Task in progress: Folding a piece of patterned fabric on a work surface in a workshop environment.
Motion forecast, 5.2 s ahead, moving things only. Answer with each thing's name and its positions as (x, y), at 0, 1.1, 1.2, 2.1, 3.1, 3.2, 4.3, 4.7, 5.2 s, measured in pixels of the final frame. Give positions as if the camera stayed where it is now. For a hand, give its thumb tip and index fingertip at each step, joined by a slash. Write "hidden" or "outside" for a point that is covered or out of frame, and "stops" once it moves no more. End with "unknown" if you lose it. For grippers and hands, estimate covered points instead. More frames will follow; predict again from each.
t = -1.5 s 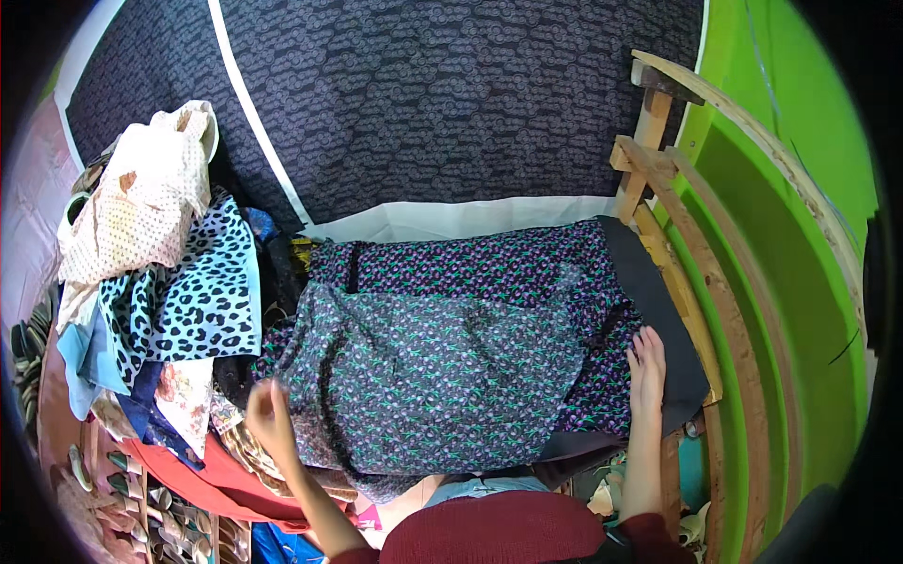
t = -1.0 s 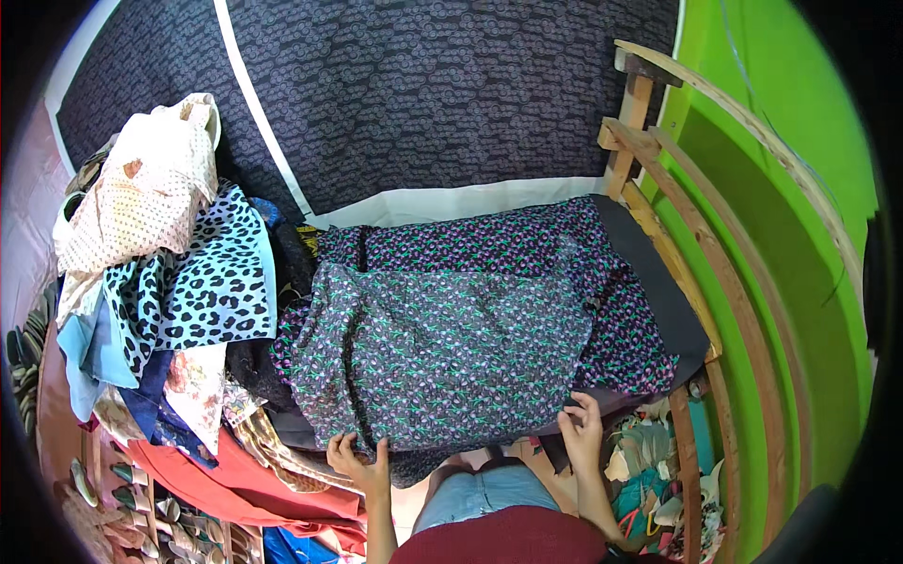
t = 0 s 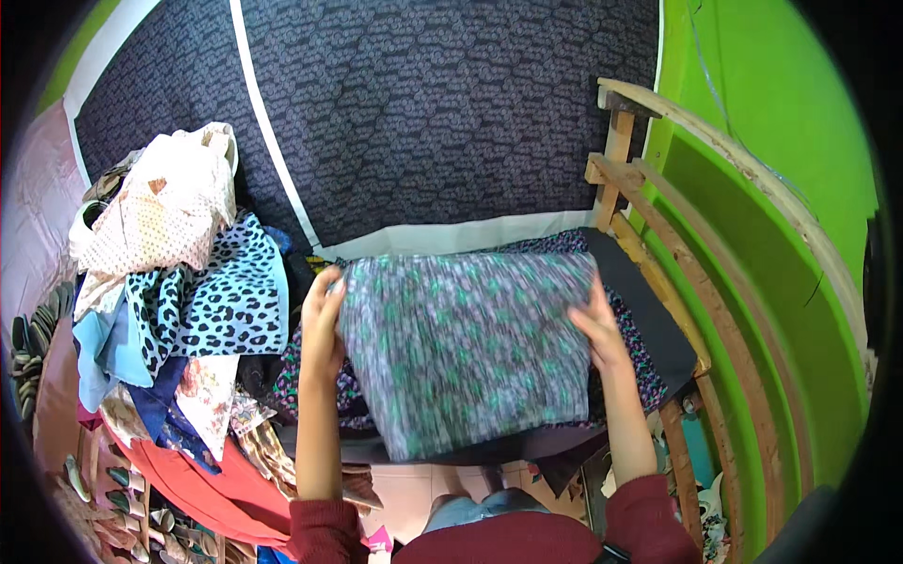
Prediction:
dark purple and green floral fabric: (468, 338) (469, 336) (465, 335) (478, 346) (463, 357) (465, 360) (464, 360) (464, 362) (468, 372)
left hand: (347, 285)/(344, 272) (335, 379)/(318, 330) (328, 392)/(304, 358) (279, 405)/(274, 412) (336, 436)/(334, 424) (354, 440)/(361, 425) (335, 435)/(325, 408) (338, 476)/(328, 451) (330, 496)/(314, 461)
right hand: (575, 311)/(587, 268) (580, 356)/(579, 311) (564, 384)/(561, 348) (652, 387)/(659, 382) (658, 399)/(667, 412) (658, 398)/(666, 412) (676, 389)/(668, 383) (664, 407)/(672, 420) (673, 417)/(679, 429)

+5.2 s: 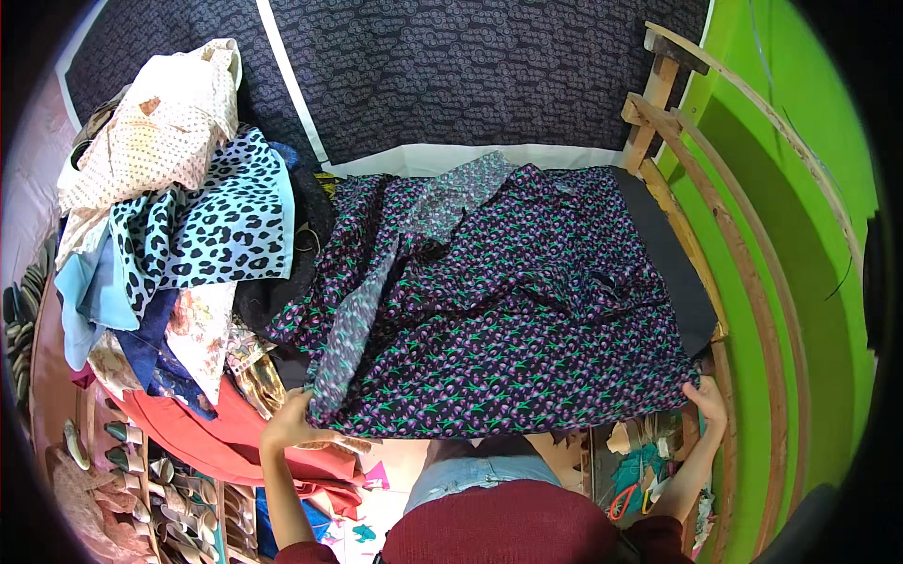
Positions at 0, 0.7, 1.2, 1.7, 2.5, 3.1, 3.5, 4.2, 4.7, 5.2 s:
dark purple and green floral fabric: (494, 303) (496, 309) (499, 322) (502, 329) (511, 332) (508, 333) (499, 332) (496, 319) (504, 300) (510, 290)
left hand: (337, 437)/(320, 397) (348, 445)/(331, 419) (338, 470)/(313, 416) (343, 464)/(326, 431) (333, 459)/(318, 454) (322, 454)/(311, 444) (302, 444)/(309, 439) (301, 446)/(287, 441) (401, 352)/(396, 339) (542, 350)/(542, 316)
right hand: (691, 379)/(692, 393) (677, 396)/(691, 410) (691, 419)/(687, 423) (687, 422)/(688, 431) (691, 426)/(689, 429) (674, 437)/(678, 447) (666, 438)/(671, 443) (662, 440)/(677, 427) (646, 353)/(653, 341) (653, 343)/(657, 333)

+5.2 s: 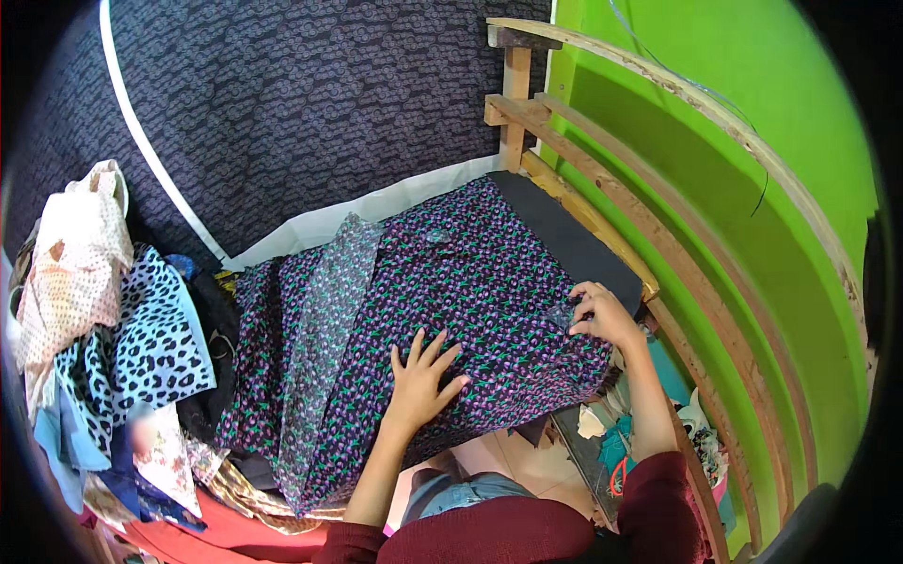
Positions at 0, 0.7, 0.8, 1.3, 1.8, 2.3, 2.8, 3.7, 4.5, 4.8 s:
dark purple and green floral fabric: (420, 331) (426, 330) (427, 330) (432, 325) (437, 323) (437, 324) (412, 333) (385, 330) (396, 318) (400, 329)
left hand: (463, 382)/(452, 349) (500, 337)/(491, 312) (509, 332)/(505, 312) (500, 311)/(490, 306) (502, 307)/(492, 304) (503, 304)/(493, 304) (463, 323)/(449, 296) (249, 312)/(244, 305) (254, 276)/(249, 265) (251, 278)/(244, 288)
right hand: (578, 331)/(579, 321) (604, 312)/(617, 308) (606, 311)/(618, 309) (590, 335)/(585, 312) (584, 304)/(584, 308) (571, 303)/(574, 304) (548, 319)/(543, 296) (430, 213)/(444, 209) (404, 202)/(411, 197) (402, 214)/(406, 206)

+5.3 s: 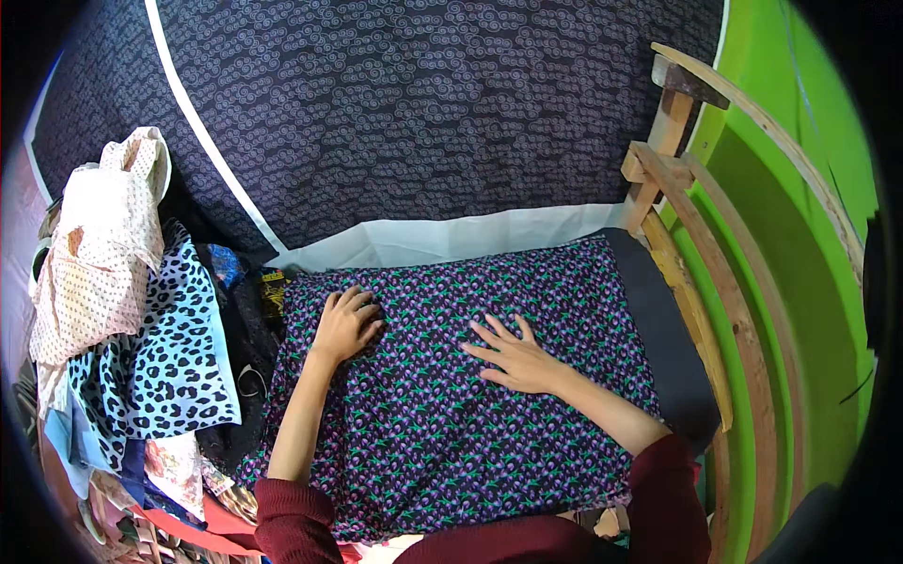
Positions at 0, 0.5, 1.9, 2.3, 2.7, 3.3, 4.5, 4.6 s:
dark purple and green floral fabric: (459, 388) (459, 400) (429, 429) (425, 423) (425, 419) (418, 425) (426, 436) (432, 441)
left hand: (373, 321)/(371, 302) (388, 388)/(381, 348) (291, 494)/(288, 488) (283, 497)/(278, 493) (273, 497)/(272, 492) (282, 478)/(271, 473) (307, 559)/(305, 547) (307, 558)/(304, 546)
right hand: (487, 360)/(476, 331) (528, 419)/(519, 385) (297, 448)/(279, 441) (289, 447)/(279, 435) (292, 452)/(282, 444) (279, 455)/(269, 452) (473, 506)/(472, 477) (517, 497)/(521, 467)

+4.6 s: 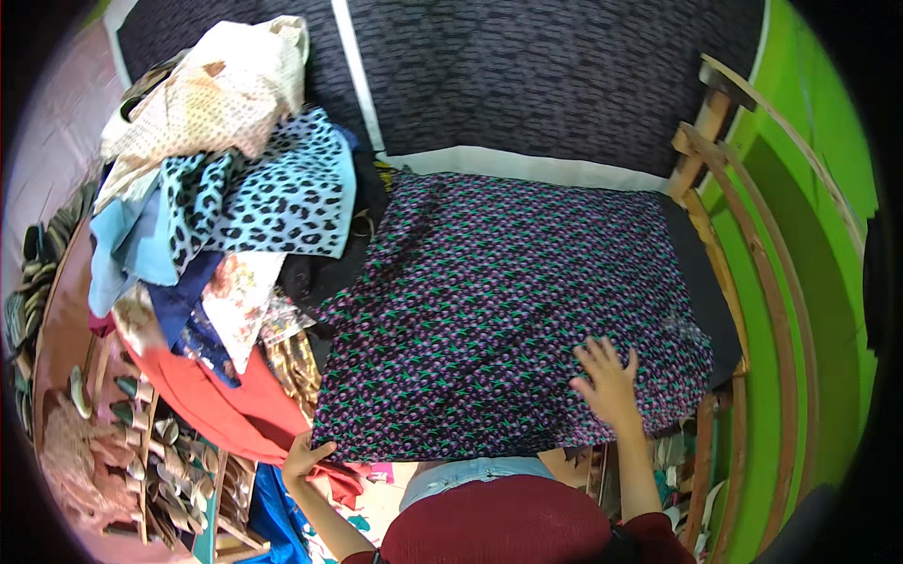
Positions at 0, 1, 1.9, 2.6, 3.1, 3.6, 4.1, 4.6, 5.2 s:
dark purple and green floral fabric: (511, 313) (552, 324) (533, 328) (553, 373) (538, 391) (550, 344) (548, 276) (551, 271) (559, 266)
left hand: (337, 446)/(335, 435) (341, 352)/(332, 359) (343, 427)/(336, 406) (300, 411)/(298, 387) (267, 424)/(268, 416) (304, 312)/(311, 292) (399, 188)/(375, 178) (402, 194)/(393, 187) (523, 220)/(509, 195)
right hand: (578, 378)/(583, 351) (691, 358)/(698, 364) (540, 425)/(516, 430) (703, 466)/(700, 454) (739, 492)/(736, 476) (751, 384)/(755, 377) (694, 237)/(717, 244) (660, 224)/(662, 223) (553, 247)/(553, 223)

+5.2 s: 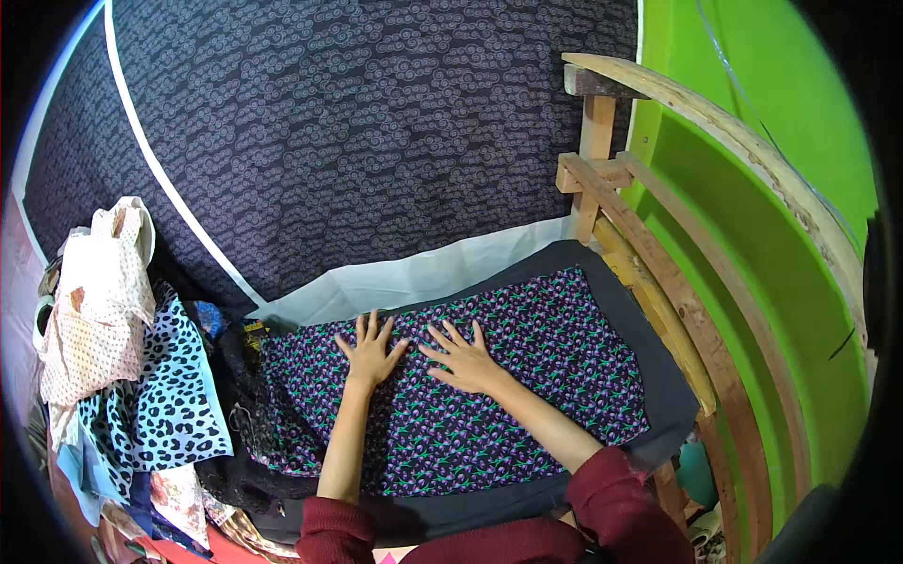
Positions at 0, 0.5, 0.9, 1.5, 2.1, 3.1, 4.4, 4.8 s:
dark purple and green floral fabric: (451, 391) (451, 391) (451, 391) (451, 391) (436, 389) (444, 425) (458, 417) (458, 417)
left hand: (402, 345)/(383, 319) (376, 359)/(350, 331) (334, 473)/(306, 445) (372, 500)/(345, 448) (372, 474)/(385, 451) (318, 525)/(322, 508) (380, 392)/(360, 362) (361, 394)/(343, 358)
right hand: (440, 366)/(434, 338) (482, 384)/(489, 352) (625, 385)/(643, 361) (614, 421)/(637, 391) (595, 434)/(576, 410) (634, 432)/(612, 407) (490, 372)/(481, 353) (489, 351)/(485, 311)

